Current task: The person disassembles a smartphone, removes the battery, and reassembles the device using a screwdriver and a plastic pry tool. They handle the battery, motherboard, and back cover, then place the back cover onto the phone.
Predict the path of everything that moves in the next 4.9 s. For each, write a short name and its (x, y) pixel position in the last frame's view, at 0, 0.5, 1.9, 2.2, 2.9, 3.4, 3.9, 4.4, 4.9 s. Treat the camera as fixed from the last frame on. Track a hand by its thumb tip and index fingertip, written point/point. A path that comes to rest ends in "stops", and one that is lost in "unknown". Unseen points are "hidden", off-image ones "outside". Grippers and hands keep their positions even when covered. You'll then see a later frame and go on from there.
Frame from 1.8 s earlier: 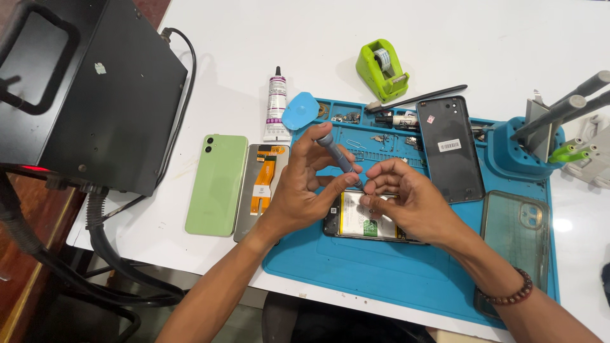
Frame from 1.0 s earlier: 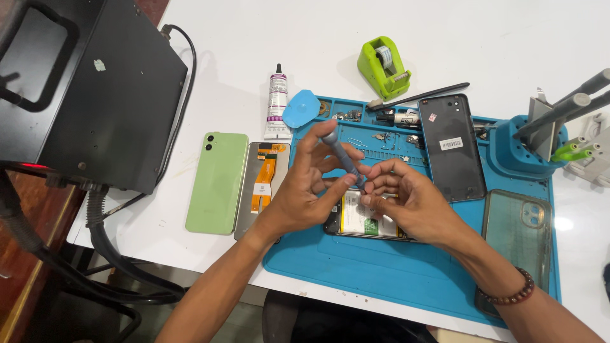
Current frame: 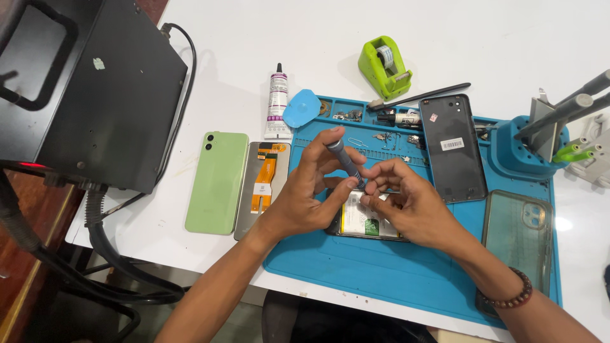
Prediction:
blue-grey precision screwdriver: (349, 165) (323, 181) (329, 198) (328, 201) (312, 175) (319, 179) (326, 190) (333, 207) (337, 214)
left hand: (353, 186)/(341, 129) (329, 203)/(328, 153) (331, 217)/(336, 182) (326, 217)/(334, 174) (325, 194)/(290, 140) (333, 201)/(304, 151) (336, 215)/(321, 159) (338, 232)/(341, 187) (336, 235)/(349, 197)
right hand: (368, 201)/(365, 177) (351, 222)/(338, 201) (376, 185)/(378, 179) (379, 175)/(384, 172) (359, 210)/(357, 192) (357, 213)/(353, 192) (349, 231)/(344, 202) (356, 232)/(345, 210) (358, 231)/(349, 198)

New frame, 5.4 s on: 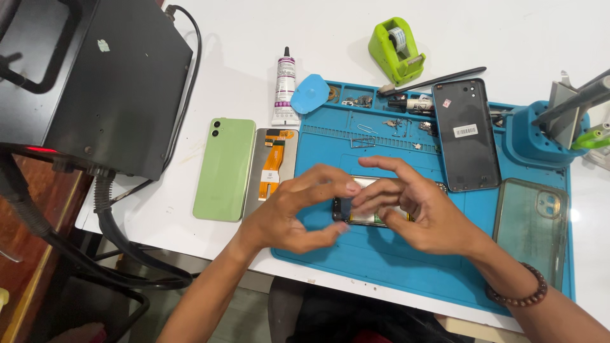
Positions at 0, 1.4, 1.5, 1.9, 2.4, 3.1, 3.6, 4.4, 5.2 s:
blue-grey precision screwdriver: (345, 204) (326, 149) (337, 151) stops
black smartphone body with battery: (387, 205) (387, 205) (387, 205) (398, 203) (401, 208) (394, 126) (402, 136) (422, 153) (433, 161)
phone back cover with barcode sticker: (466, 134) (465, 133) (472, 129) (468, 128) (491, 111) (452, 141) (427, 158) hidden hidden
left hand: (340, 229)/(352, 189) (326, 168)/(314, 105) (325, 166)/(312, 117) (381, 235)/(390, 179) (393, 225)/(406, 197) (373, 126)/(408, 111) (396, 131)/(392, 105) (410, 165)/(392, 118) (412, 162)/(416, 141)
right hand: (388, 217)/(364, 166) (494, 142)/(504, 119) (499, 139)/(505, 120) (497, 140)/(496, 129) (499, 140)/(509, 108) (463, 166)/(463, 130) (439, 183)/(435, 147) (426, 189)/(432, 140) (475, 152)/(470, 118)

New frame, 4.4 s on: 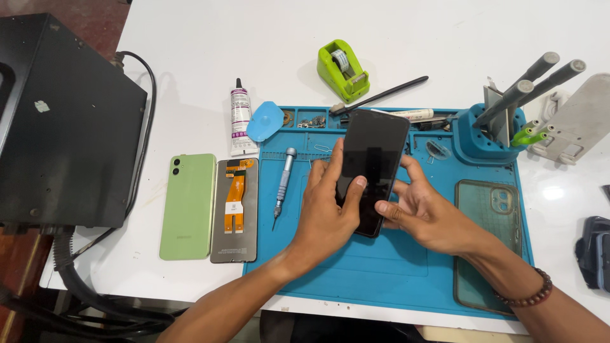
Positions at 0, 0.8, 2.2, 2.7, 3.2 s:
black smartphone body with battery: (371, 171) (379, 180) (363, 166) (356, 152) (385, 165)
left hand: (361, 185)/(339, 141) (359, 184)/(362, 162) (350, 163)/(354, 147) (341, 157)/(343, 135) (365, 182)/(364, 156)
right hand: (379, 206)/(381, 156) (415, 167)/(408, 135) (396, 197)/(417, 219) (376, 212)/(395, 231) (408, 174)/(423, 140)

